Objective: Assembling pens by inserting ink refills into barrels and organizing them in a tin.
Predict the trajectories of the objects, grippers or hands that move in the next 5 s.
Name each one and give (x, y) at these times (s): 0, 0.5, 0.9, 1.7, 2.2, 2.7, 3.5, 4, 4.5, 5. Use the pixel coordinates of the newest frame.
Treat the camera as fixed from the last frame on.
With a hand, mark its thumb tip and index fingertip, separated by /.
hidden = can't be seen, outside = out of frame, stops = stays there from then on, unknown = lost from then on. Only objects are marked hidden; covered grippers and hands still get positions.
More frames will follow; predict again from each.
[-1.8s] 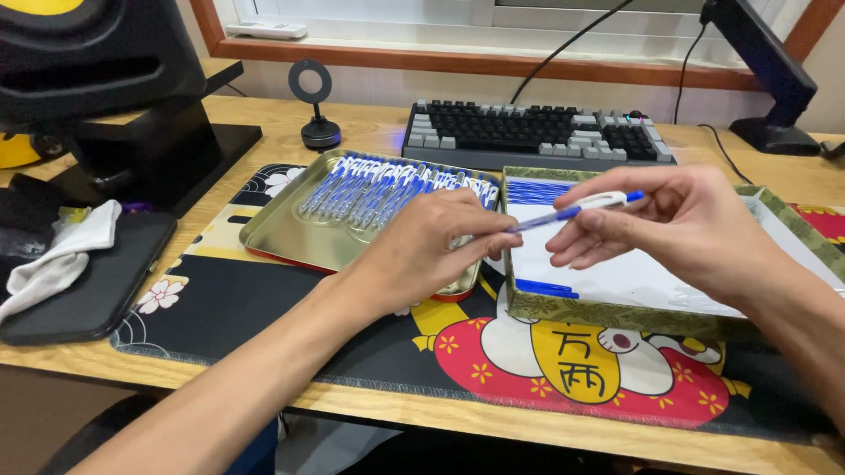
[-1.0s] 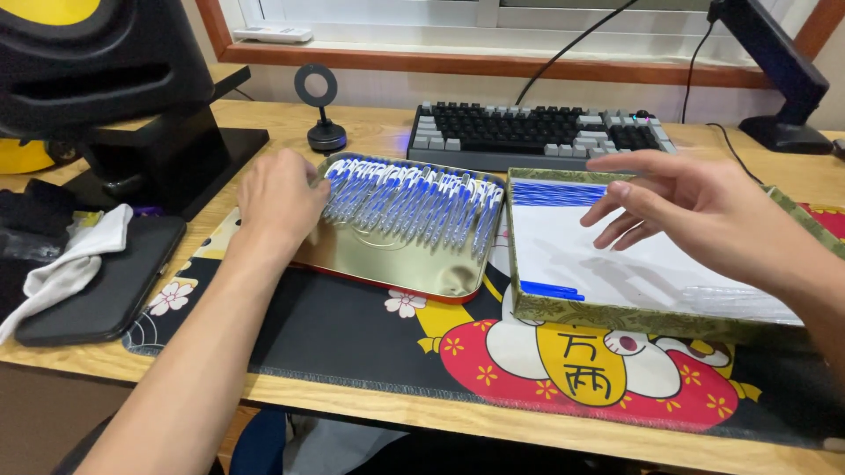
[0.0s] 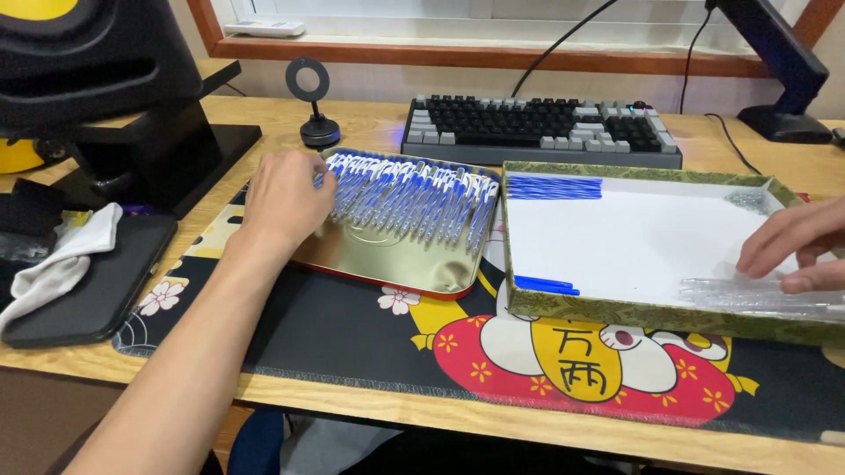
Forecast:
clear pen barrel with white clip: hidden hidden (790, 203) (555, 214) (557, 213) (559, 207) stops
small metal spring: hidden hidden hidden hidden hidden hidden hidden hidden (656, 183) (635, 202)
left hand: (328, 174)/(323, 174) (326, 171)/(327, 171) (351, 140)/(363, 142) (484, 226)/(499, 208) (482, 225)/(497, 203) stops
right hand: (778, 288)/(748, 277) (777, 295)/(758, 290) (774, 194)/(764, 193) (516, 218)/(513, 220) (726, 179)/(740, 196) (758, 202)/(765, 207) (739, 199)/(773, 207) (732, 223)/(732, 219) (669, 187)/(657, 191) (649, 207)/(636, 207)

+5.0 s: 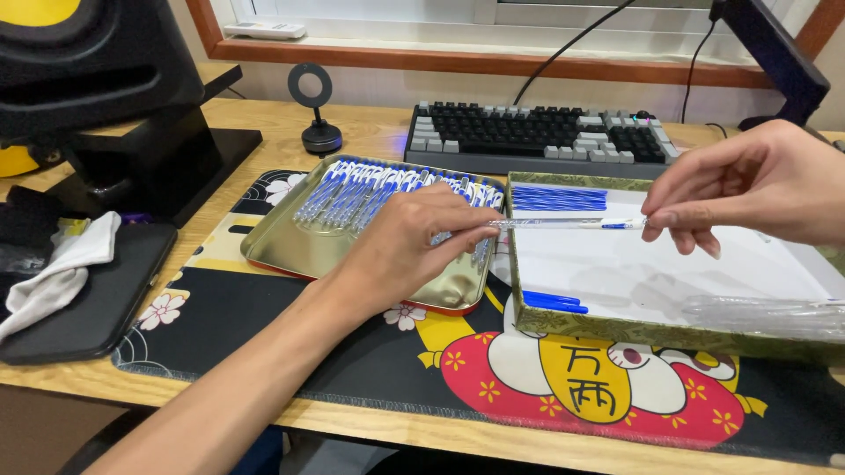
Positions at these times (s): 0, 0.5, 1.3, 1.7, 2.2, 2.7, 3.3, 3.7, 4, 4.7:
clear pen barrel with white clip: (568, 223) (568, 222) (565, 218) (561, 190) (554, 179) (544, 171) (545, 174) (547, 177) (550, 187) (549, 185)
thin blue ink refill: hidden hidden hidden hidden hidden hidden hidden hidden (553, 241) (673, 152)
left hand: (492, 241)/(508, 216) (491, 239)/(507, 215) (491, 240)/(506, 218) (490, 231)/(510, 213) (484, 223)/(498, 221) (480, 217)/(474, 238) (480, 220)/(484, 229) (480, 222)/(481, 233) (481, 224)/(479, 235) (479, 223)/(476, 244)
right hand: (661, 225)/(647, 223) (666, 225)/(653, 225) (641, 215)/(618, 208) (635, 176)/(600, 153) (614, 185)/(605, 186) (595, 212)/(592, 208) (594, 212)/(592, 211) (588, 218)/(589, 219) (588, 238)/(584, 237) (738, 153)/(722, 167)

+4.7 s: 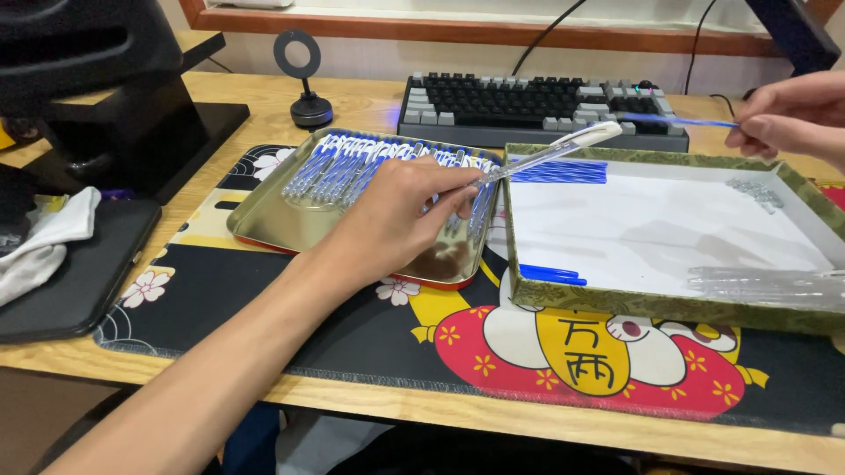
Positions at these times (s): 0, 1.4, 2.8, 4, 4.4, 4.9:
clear pen barrel with white clip: (549, 153) (549, 173) (546, 151) (540, 145) (542, 155) (546, 166)
thin blue ink refill: (679, 121) (686, 147) hidden hidden hidden hidden
blue pen plunger: hidden hidden hidden (646, 113) (631, 126) (640, 129)
left hand: (476, 194)/(473, 216) (477, 203)/(500, 187) (476, 193)/(491, 190) (470, 192)/(484, 197) (473, 196)/(493, 179) (470, 201)/(485, 176)
right hand: (747, 121)/(730, 136) (718, 138)/(713, 142) (535, 261)/(527, 267) (654, 102)/(648, 116) (639, 120)/(627, 121) (619, 147)/(599, 112)

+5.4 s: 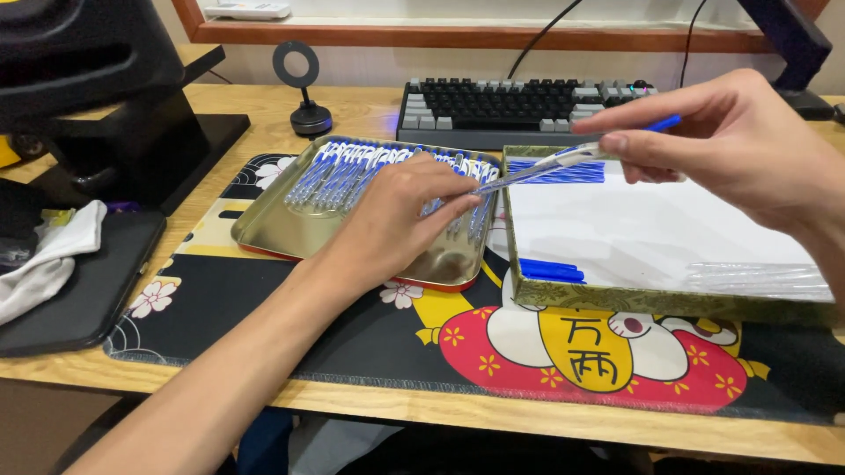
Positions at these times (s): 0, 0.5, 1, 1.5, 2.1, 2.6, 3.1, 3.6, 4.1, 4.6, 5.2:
clear pen barrel with white clip: (541, 169) (540, 161) (543, 154) (540, 171) (468, 104) (325, 165) (337, 167) hidden hidden hidden hidden
clear pen barrel with white clip: hidden hidden hidden hidden hidden hidden hidden (771, 269) (754, 185) (593, 211) (576, 190)
blue pen plunger: (644, 131) (650, 114) (625, 107) (604, 148) (522, 45) hidden hidden hidden hidden hidden hidden
left hand: (478, 209)/(485, 190) (480, 203)/(490, 188) (484, 205)/(487, 197) (485, 207)/(495, 196) (433, 162)/(448, 155) (328, 174)/(306, 198) (321, 170)/(314, 177) (348, 145)/(345, 165) (477, 165)/(479, 169) (532, 218)/(544, 201) (525, 210)/(523, 204)
right hand: (602, 151)/(577, 131) (616, 150)/(595, 134) (646, 68)/(581, 103) (601, 128)/(539, 159) (588, 141)/(561, 88) (659, 121)/(626, 125) (794, 257)/(756, 239) (780, 276)/(761, 268) (742, 194)/(726, 185) (567, 210)/(561, 217) (755, 207)/(781, 205)

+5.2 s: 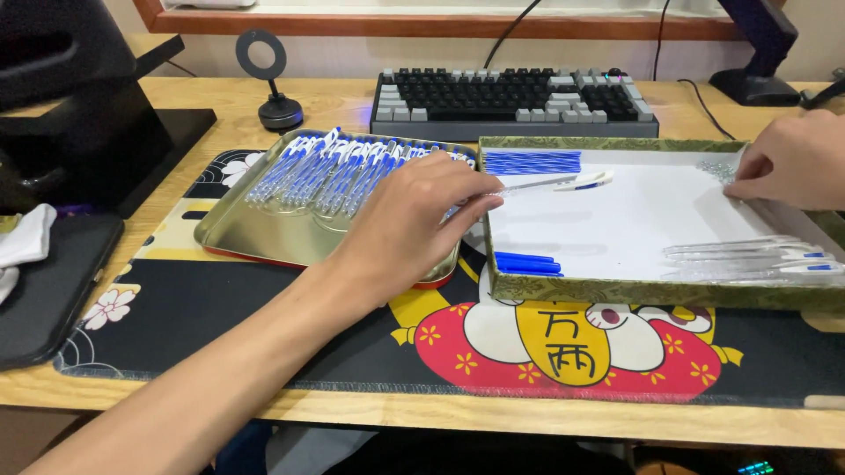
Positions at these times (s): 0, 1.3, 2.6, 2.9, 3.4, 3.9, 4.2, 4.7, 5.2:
clear pen barrel with white clip: (549, 183) (545, 161) (546, 155) (523, 111) (512, 109) (515, 114) (515, 121) (518, 121) (520, 129)
thin blue ink refill: hidden hidden hidden hidden hidden (526, 177) (529, 182) (628, 89) (635, 96)
left hand: (498, 205)/(497, 199) (495, 191)/(494, 181) (489, 190)/(498, 178) (477, 172)/(488, 159) (471, 162)/(478, 160) (471, 164)/(477, 161) (470, 170)/(477, 157) (465, 166)/(482, 158) (467, 169)/(475, 174)
right hand: (727, 194)/(751, 192) (671, 106)/(662, 81) (607, 137)/(584, 124) (586, 110)/(583, 136) (584, 173)/(576, 170) (571, 181)/(578, 181) (575, 188)/(567, 187) (672, 126)/(665, 121) (699, 90)/(683, 99)

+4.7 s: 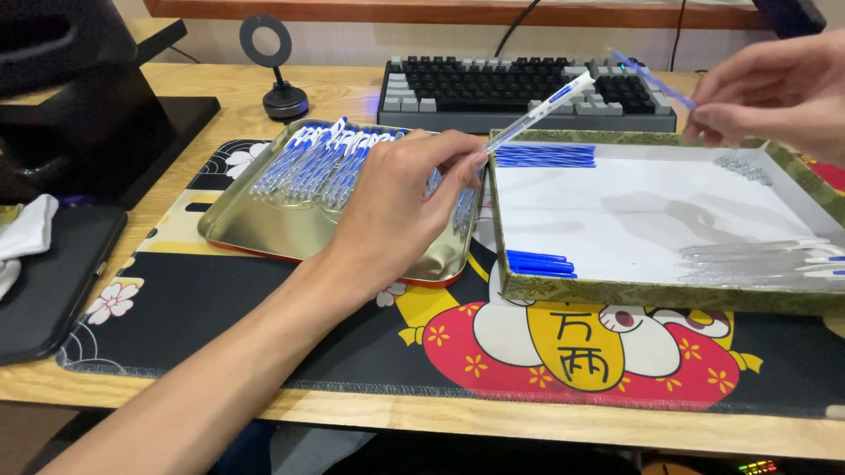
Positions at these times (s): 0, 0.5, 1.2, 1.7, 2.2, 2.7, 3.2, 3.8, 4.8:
clear pen barrel with white clip: (539, 115) (541, 123) (549, 142) (539, 120) (541, 132) (539, 129) (539, 126) (539, 131) (550, 140)
thin blue ink refill: (652, 80) (659, 88) (591, 129) hidden hidden hidden hidden hidden hidden
blue pen plunger: hidden hidden hidden hidden (532, 257) (560, 207) (643, 87) (639, 91) (657, 98)
left hand: (482, 162)/(499, 153) (483, 165)/(491, 170) (489, 176)/(499, 169) (483, 165)/(492, 160) (484, 170)/(493, 165) (479, 168)/(492, 162) (478, 165)/(494, 161) (478, 166)/(485, 181) (482, 171)/(482, 195)
right hand: (699, 121)/(691, 115) (729, 82)/(711, 92) (650, 120)/(637, 109) (553, 235)/(542, 245) (539, 258)/(529, 261) (571, 214)/(559, 220) (637, 90)/(633, 78) (632, 100)/(628, 81) (644, 111)/(633, 99)

